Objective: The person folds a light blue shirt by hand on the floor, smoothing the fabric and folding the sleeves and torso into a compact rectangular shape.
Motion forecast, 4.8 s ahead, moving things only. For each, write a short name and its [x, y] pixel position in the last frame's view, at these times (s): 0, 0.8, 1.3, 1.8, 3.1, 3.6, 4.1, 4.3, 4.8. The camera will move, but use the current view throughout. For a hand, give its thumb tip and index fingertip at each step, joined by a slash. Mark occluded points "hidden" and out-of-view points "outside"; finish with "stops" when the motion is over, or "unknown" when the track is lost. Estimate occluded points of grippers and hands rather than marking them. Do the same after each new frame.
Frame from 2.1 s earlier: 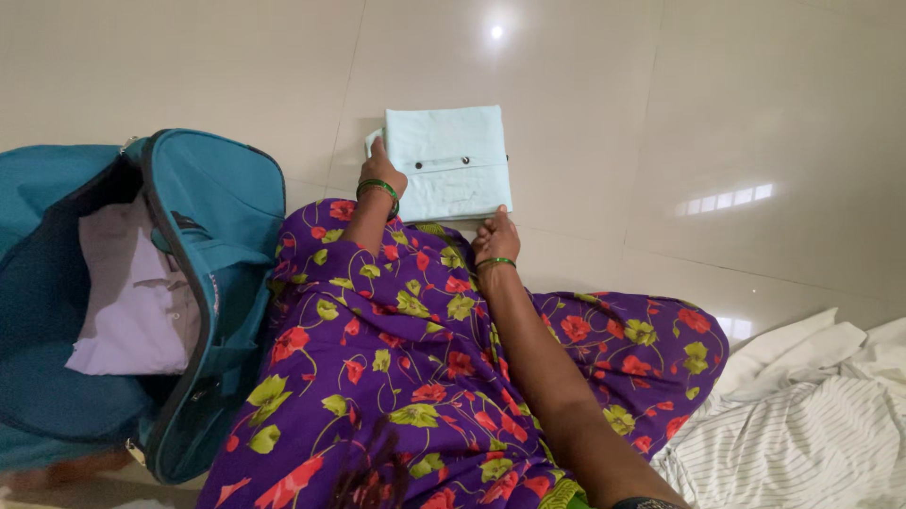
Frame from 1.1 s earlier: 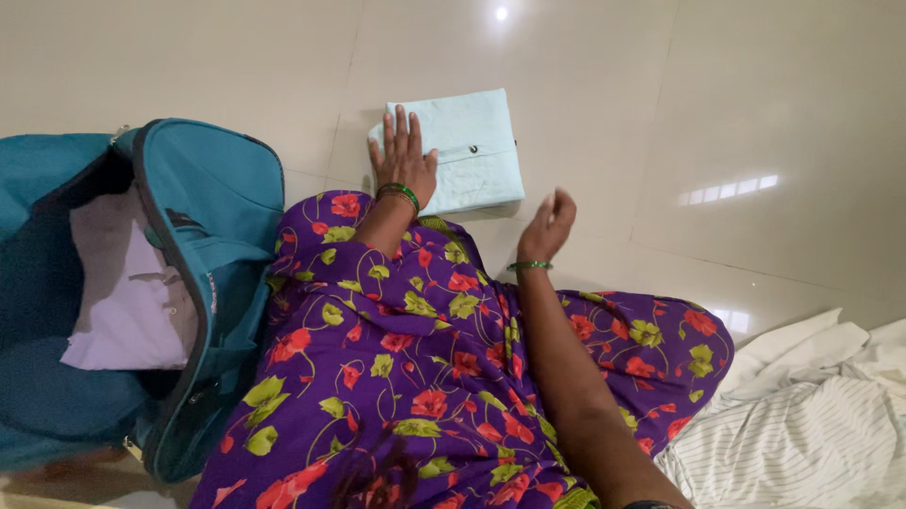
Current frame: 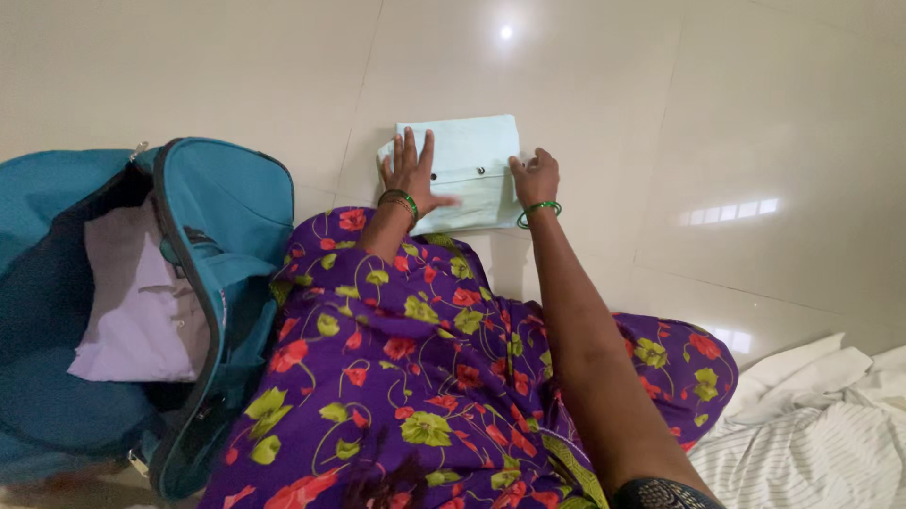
light blue collared shirt: [457, 174] [510, 206] [515, 202] [511, 200] [522, 214] [518, 212] stops
left hand: [458, 200]/[427, 132] [465, 162]/[467, 160] [476, 142]/[468, 122] [477, 199]/[449, 169] [514, 223]/[499, 181] [539, 275]/[505, 199] [514, 255]/[505, 195] [529, 281]/[500, 202] [532, 278]/[504, 199]
right hand: [509, 163]/[535, 154] [515, 273]/[499, 261] [506, 285]/[498, 268] [574, 232]/[572, 226] [547, 256]/[551, 263] [550, 264]/[565, 267] [520, 227]/[550, 205] [530, 212]/[554, 191] [547, 193]/[566, 168]

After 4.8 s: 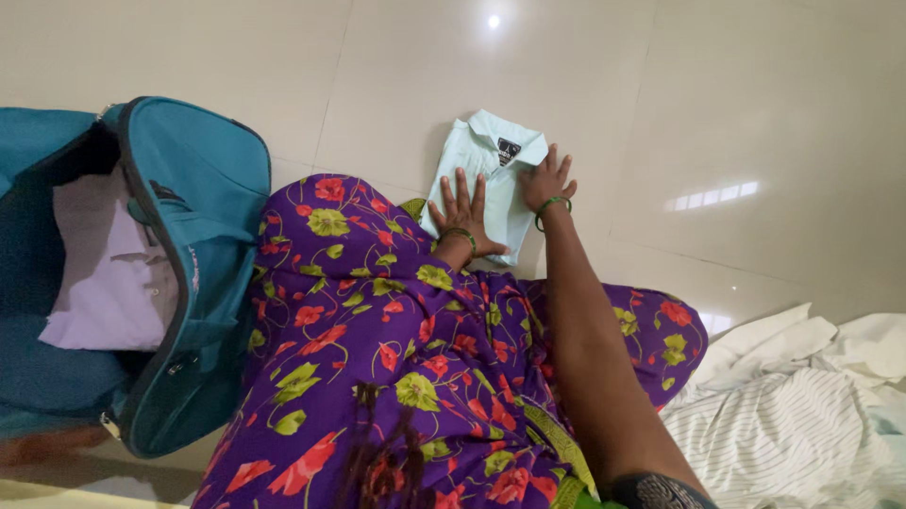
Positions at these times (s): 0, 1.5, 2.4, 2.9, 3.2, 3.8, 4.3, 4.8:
light blue collared shirt: [486, 189] [486, 189] [486, 189] [491, 173] stops
left hand: [504, 256]/[479, 176] [472, 144]/[469, 109] [461, 152]/[456, 118] [509, 157]/[504, 146] [502, 149]/[500, 144] [510, 157]/[500, 141] [506, 148]/[498, 144] [506, 137]/[499, 133]
right hand: [522, 173]/[541, 150] [450, 216]/[502, 175] [447, 215]/[501, 170] [453, 217]/[502, 177] [453, 214]/[507, 169] [466, 223]/[511, 171] [473, 225]/[508, 176] [471, 225]/[497, 175]

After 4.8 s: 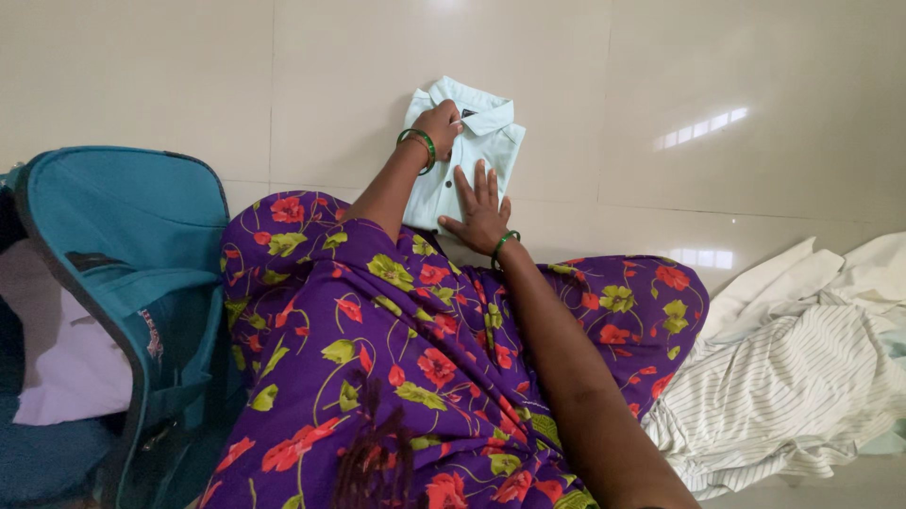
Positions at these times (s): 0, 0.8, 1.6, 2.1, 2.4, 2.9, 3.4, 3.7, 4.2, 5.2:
left hand: [461, 126]/[453, 123] [456, 163]/[453, 140] [447, 173]/[448, 133] [449, 173]/[450, 134] [448, 170]/[447, 130] [445, 169]/[447, 132] [437, 151]/[438, 117] [429, 126]/[422, 89] [433, 146]/[421, 104] [409, 145]/[383, 117]
right hand: [440, 224]/[457, 168] [436, 217]/[459, 171] [466, 148]/[490, 125] [481, 143]/[510, 121] [459, 174]/[485, 147] [474, 160]/[504, 133] [431, 194]/[454, 154] [429, 194]/[454, 154] [427, 195]/[451, 154] [496, 173]/[507, 155]

